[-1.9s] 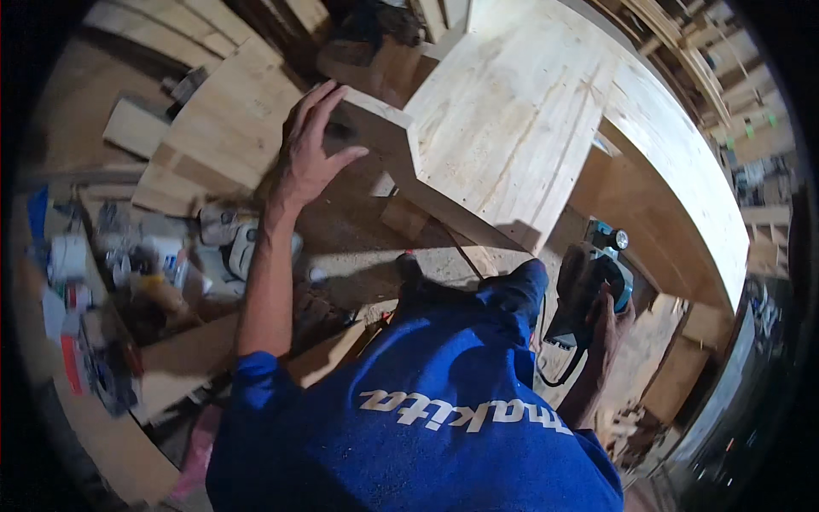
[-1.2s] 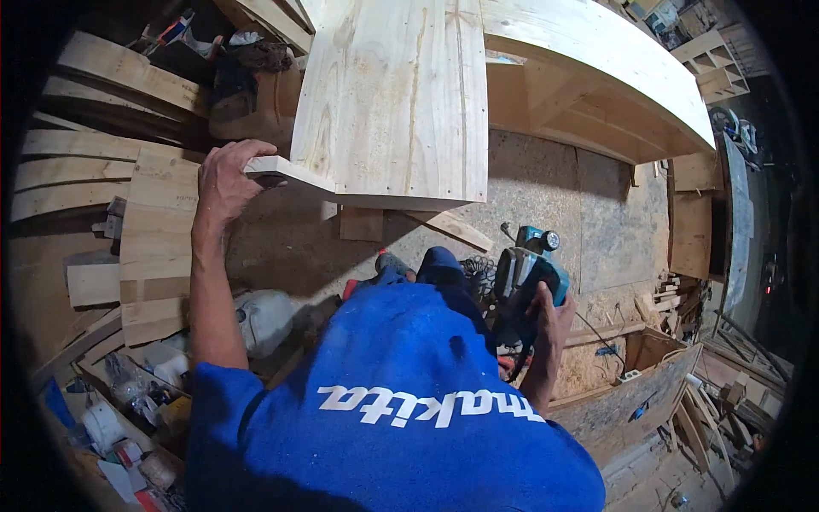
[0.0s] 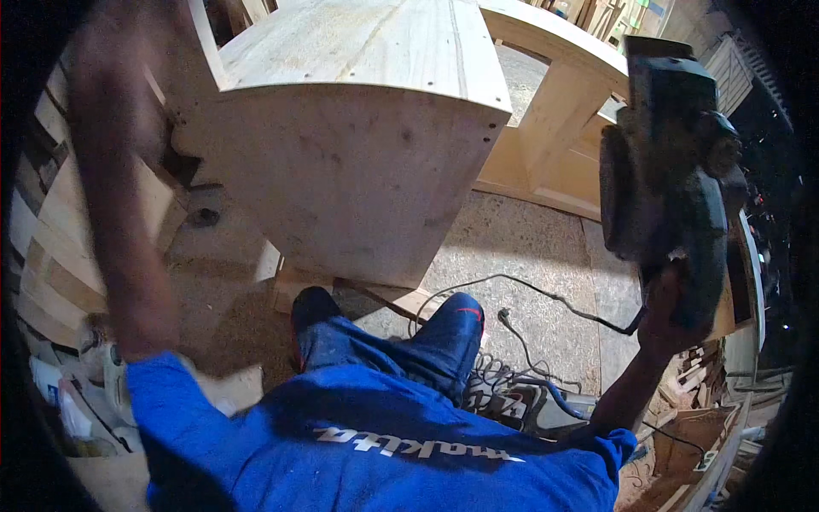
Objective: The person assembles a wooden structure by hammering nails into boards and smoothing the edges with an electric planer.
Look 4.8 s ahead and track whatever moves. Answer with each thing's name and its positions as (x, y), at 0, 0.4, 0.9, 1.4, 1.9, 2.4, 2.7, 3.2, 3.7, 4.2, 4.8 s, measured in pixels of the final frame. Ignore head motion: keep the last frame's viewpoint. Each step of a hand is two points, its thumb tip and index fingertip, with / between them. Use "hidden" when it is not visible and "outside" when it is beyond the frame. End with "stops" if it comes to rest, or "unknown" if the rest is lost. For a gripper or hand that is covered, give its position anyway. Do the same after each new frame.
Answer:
teal electric planer: (672, 173) (584, 185) (544, 148) (459, 117) (315, 111) (520, 160) (565, 165) (456, 113) (321, 99) (220, 111) (425, 149)
right hand: (665, 272)/(682, 259) (603, 277)/(611, 254) (594, 256)/(592, 211) (527, 235)/(515, 187) (347, 192)/(330, 157) (559, 264)/(559, 218) (591, 262)/(599, 224) (520, 224)/(509, 180) (396, 186)/(355, 140) (270, 171)/(234, 138) (485, 253)/(463, 208)

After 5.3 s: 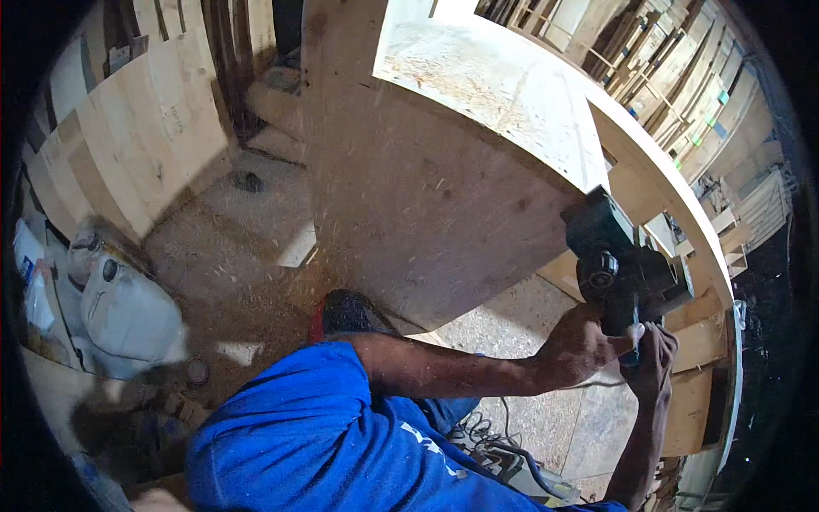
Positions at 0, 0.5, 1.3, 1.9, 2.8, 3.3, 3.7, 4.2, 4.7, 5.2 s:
teal electric planer: (624, 266) (593, 230) (426, 119) (349, 88) (625, 261) (572, 211) (460, 134) (380, 94) (524, 209) (610, 239)
left hand: (634, 332)/(619, 331) (607, 296)/(600, 297) (416, 166)/(426, 181) (313, 120)/(327, 151) (628, 330)/(617, 320) (571, 272)/(570, 274) (453, 190)/(463, 198) (315, 119)/(344, 125) (515, 290)/(512, 283) (622, 317)/(613, 307)
right hand: (624, 347)/(638, 326) (599, 321)/(614, 293) (470, 217)/(450, 171) (365, 164)/(347, 119) (619, 347)/(635, 329) (575, 316)/(585, 277) (495, 238)/(481, 190) (370, 176)/(363, 125) (530, 311)/(532, 268) (615, 326)/(629, 312)

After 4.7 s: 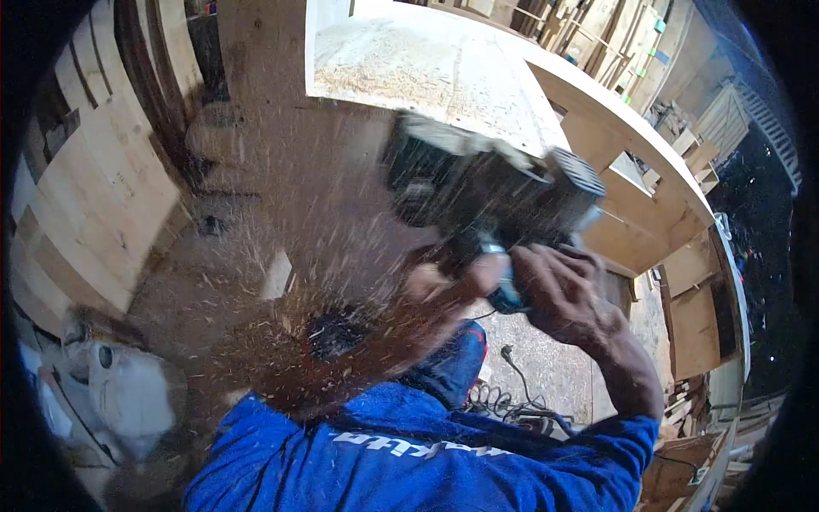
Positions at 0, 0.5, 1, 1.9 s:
teal electric planer: (493, 192) (583, 197) (514, 162) (276, 107)
left hand: (503, 277)/(498, 268) (612, 272)/(601, 262) (550, 228)/(550, 230) (235, 172)/(261, 144)
right hand: (521, 288)/(514, 248) (606, 278)/(617, 263) (568, 267)/(566, 220) (321, 175)/(295, 140)

